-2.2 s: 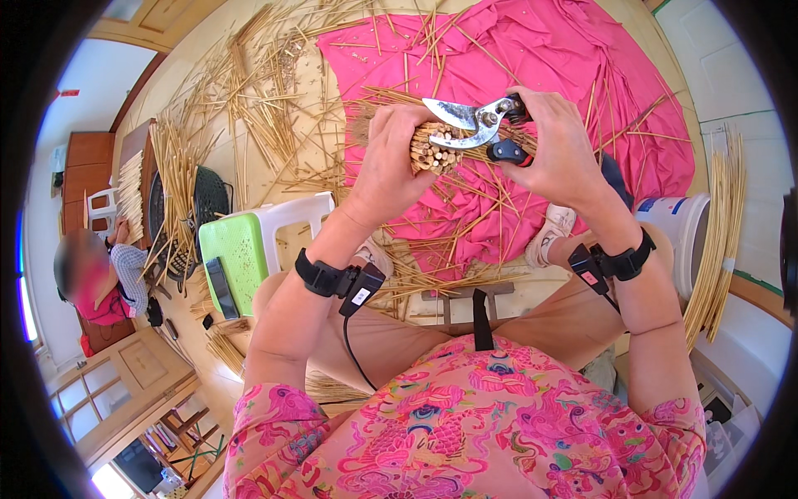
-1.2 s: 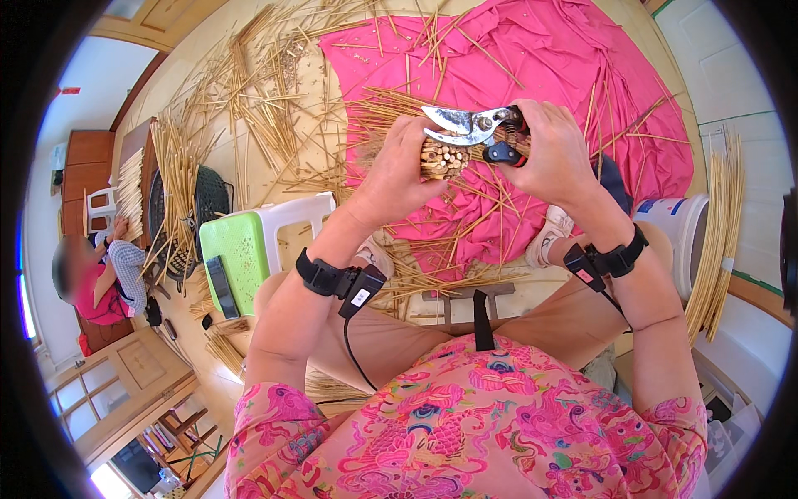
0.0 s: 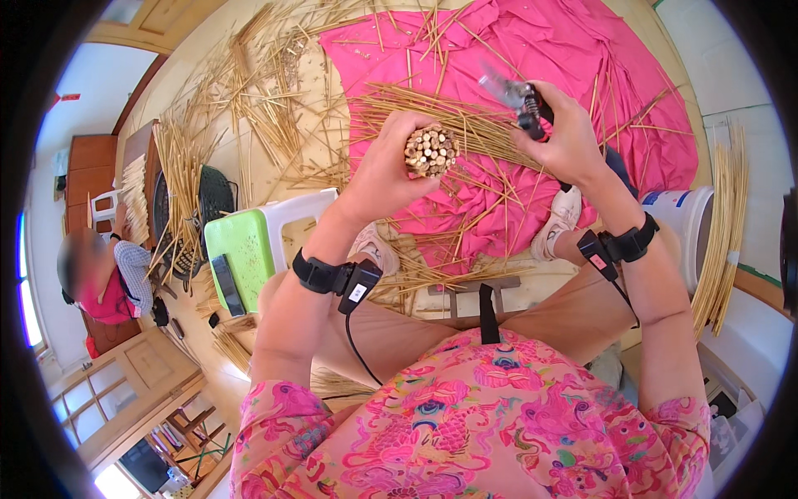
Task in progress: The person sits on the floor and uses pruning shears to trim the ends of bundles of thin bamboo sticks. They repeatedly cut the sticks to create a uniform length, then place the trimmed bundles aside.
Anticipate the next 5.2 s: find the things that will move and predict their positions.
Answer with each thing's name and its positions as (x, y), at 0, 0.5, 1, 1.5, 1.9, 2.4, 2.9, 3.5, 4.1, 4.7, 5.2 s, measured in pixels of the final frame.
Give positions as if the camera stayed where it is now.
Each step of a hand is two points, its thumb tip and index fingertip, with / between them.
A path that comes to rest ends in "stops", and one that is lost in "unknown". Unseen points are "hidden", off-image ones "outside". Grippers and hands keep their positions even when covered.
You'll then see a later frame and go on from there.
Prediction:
pruning shears with black handles: (524, 104) (497, 118) (492, 119) (571, 68) (566, 61) (518, 112) (520, 113) (518, 126) (498, 131) (498, 131) (478, 121)
thick bundle of straw sticks: (429, 150) (421, 136) (437, 142) (400, 125) (320, 199) (210, 357) (243, 443) (276, 418) (293, 409) (252, 413) (232, 390)
left hand: (433, 166)/(434, 126) (448, 162)/(430, 111) (447, 158)/(438, 115) (420, 122)/(411, 93) (276, 237)/(239, 190) (186, 357)/(175, 333) (248, 448)/(243, 447) (258, 437)/(259, 435) (264, 379)/(261, 371) (215, 409)/(213, 403) (195, 420)/(192, 411)
right hand: (512, 131)/(526, 92) (506, 149)/(514, 88) (501, 150)/(516, 105) (543, 63)/(550, 67) (543, 54)/(543, 61) (504, 100)/(506, 106) (503, 103)/(506, 109) (502, 121)/(506, 125) (481, 128)/(486, 132) (478, 127)/(482, 129) (467, 129)/(457, 127)

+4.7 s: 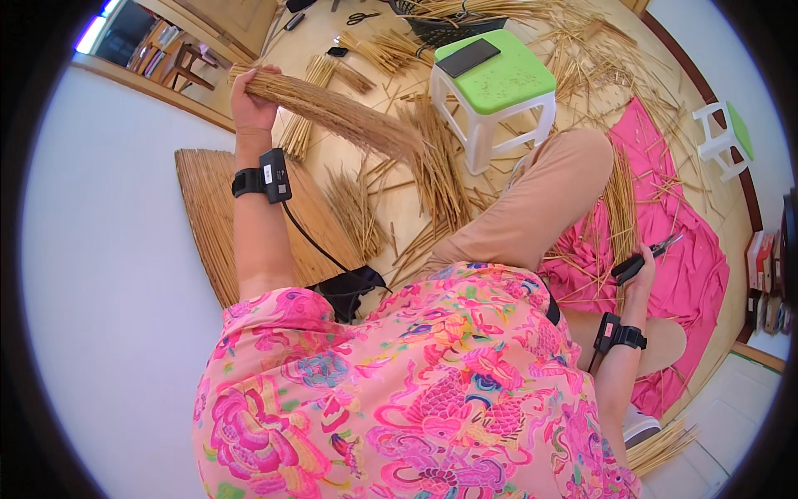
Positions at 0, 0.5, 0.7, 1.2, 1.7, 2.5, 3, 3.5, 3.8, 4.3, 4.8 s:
pruning shears with black handles: (643, 258) (660, 244) (651, 197) (592, 196) (671, 325) (676, 374) (657, 426) outside outside (641, 498) hidden
thick bundle of straw sticks: (327, 110) (358, 72) (370, 55) (461, 80) (360, 145) (402, 188) stops
left hand: (251, 73)/(256, 67) (224, 54)/(232, 48) (223, 25)/(230, 20) outside (336, 95)/(336, 96) (371, 143)/(349, 136) (364, 129)/(350, 130) (374, 116)/(364, 114) (433, 161)/(426, 150) (438, 95)/(435, 90) (364, 137)/(368, 139)
right hand: (642, 241)/(639, 244) (653, 237)/(648, 227) (639, 212)/(626, 169) (582, 221)/(557, 185) (665, 331)/(671, 305) (676, 381)/(663, 362) (653, 436)/(652, 414) (597, 497)/(607, 488) outside unknown

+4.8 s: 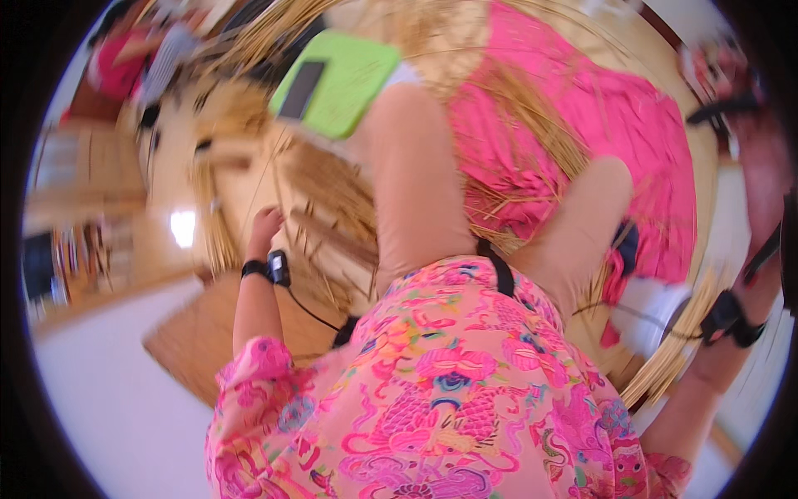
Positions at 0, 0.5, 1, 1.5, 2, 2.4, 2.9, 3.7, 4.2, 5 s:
pruning shears with black handles: (761, 143) (578, 55) (581, 46) (597, 102) (578, 95) (559, 90) (636, 103) (637, 109) (666, 125) (623, 135)
slimmer bundle of straw sticks: hidden (389, 345) (389, 345) (366, 330) (339, 313) (225, 93) (544, 29) (571, 142) (573, 130) (550, 112)
left hand: (277, 209)/(281, 208) (388, 342)/(393, 344) (430, 337)/(427, 332) (410, 344)/(412, 344) (318, 314)/(318, 309) (92, 138)/(88, 121) outside (509, 85)/(498, 77) (587, 114)/(591, 107) (558, 46)/(586, 73)

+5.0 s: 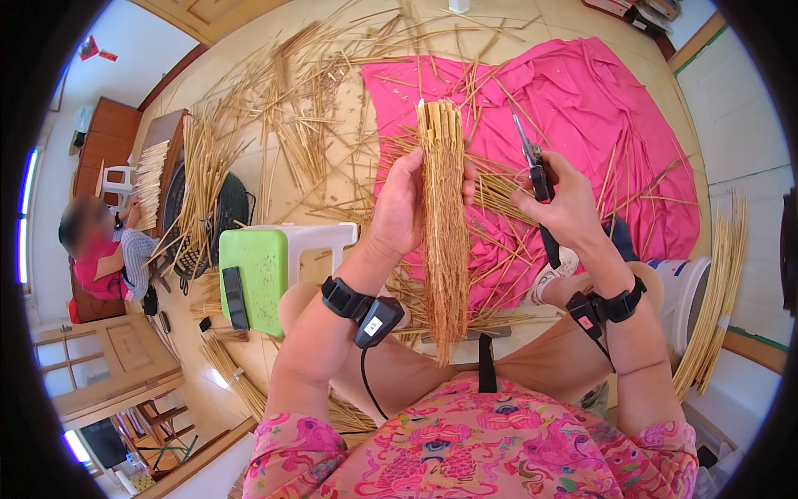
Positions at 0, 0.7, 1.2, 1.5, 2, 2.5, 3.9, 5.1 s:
pruning shears with black handles: (539, 175) (519, 175) (501, 162) (501, 161) (498, 164) (526, 159) (506, 157) (522, 163)
slimmer bundle of straw sticks: (445, 218) (445, 204) (442, 179) (442, 179) (434, 178) (433, 197) (439, 190) (419, 172)
left hand: (414, 142)/(461, 144) (436, 152)/(448, 142) (432, 158)/(431, 131) (438, 160)/(430, 131) (431, 159)/(427, 130) (410, 149)/(441, 144) (432, 154)/(437, 141) (432, 158)/(420, 134)
right hand: (513, 195)/(532, 165) (500, 204)/(527, 175) (499, 195)/(529, 163) (502, 194)/(531, 165) (498, 196)/(527, 167) (496, 179)/(519, 155) (504, 188)/(528, 150) (495, 191)/(518, 152)

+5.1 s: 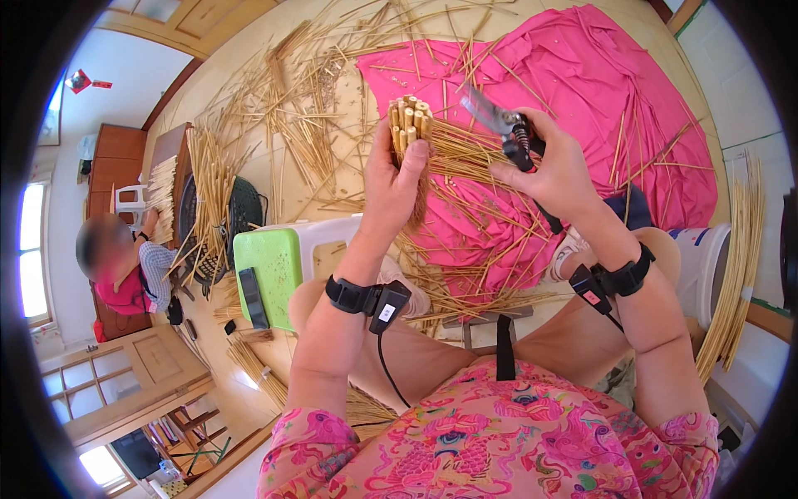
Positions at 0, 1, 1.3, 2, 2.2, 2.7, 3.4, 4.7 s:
pruning shears with black handles: (516, 135) (535, 106) (535, 106) (531, 107) (523, 109) (525, 115) (534, 114) (488, 152)
slimmer bundle of straw sticks: (413, 156) (466, 210) (467, 214) (467, 219) (465, 220) (463, 190) (465, 222) (432, 194)
left hand: (422, 140)/(410, 118) (470, 168)/(487, 166) (467, 165)/(490, 174) (481, 174)/(491, 171) (481, 170)/(490, 174) (489, 185)/(472, 156) (477, 162)/(491, 173) (446, 152)/(445, 151)
right hand: (491, 166)/(512, 124) (503, 127)/(502, 114) (501, 124)/(502, 116) (496, 125)/(502, 119) (493, 130)/(497, 127) (505, 144)/(498, 126) (506, 138)/(504, 120) (496, 189)/(512, 145)

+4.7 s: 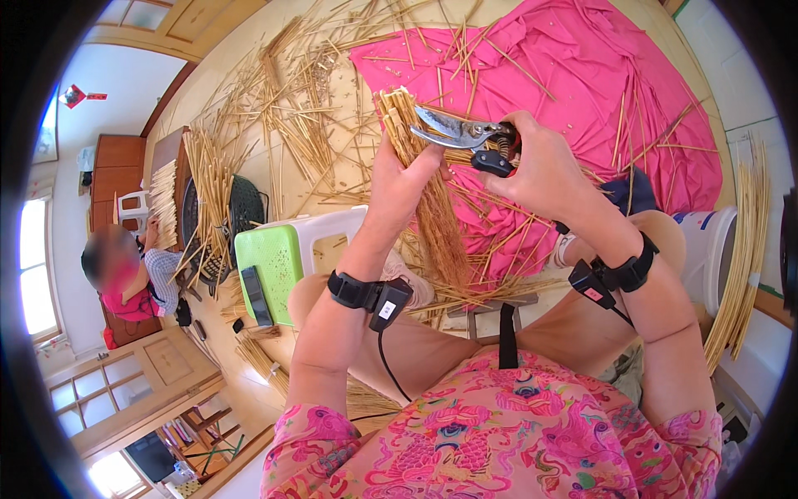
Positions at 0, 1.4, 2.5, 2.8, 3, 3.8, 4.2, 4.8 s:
pruning shears with black handles: (481, 138) (482, 145) (466, 172) (467, 155) (463, 156) (464, 161) (468, 160) (462, 165)
slimmer bundle of straw sticks: (425, 183) (401, 143) (319, 143) (325, 141) (323, 138) (344, 148) (338, 148) (327, 146)
left hand: (437, 141)/(437, 139) (432, 158)/(449, 147) (302, 121)/(316, 124) (318, 119)/(332, 124) (322, 118)/(336, 124) (337, 126)/(350, 131) (333, 128)/(347, 136) (329, 128)/(345, 134)
right hand: (491, 176)/(506, 130) (472, 177)/(448, 175) (472, 214)/(499, 171) (473, 192)/(505, 150) (472, 191)/(505, 149) (475, 199)/(506, 154) (476, 196)/(512, 160) (478, 190)/(506, 165)

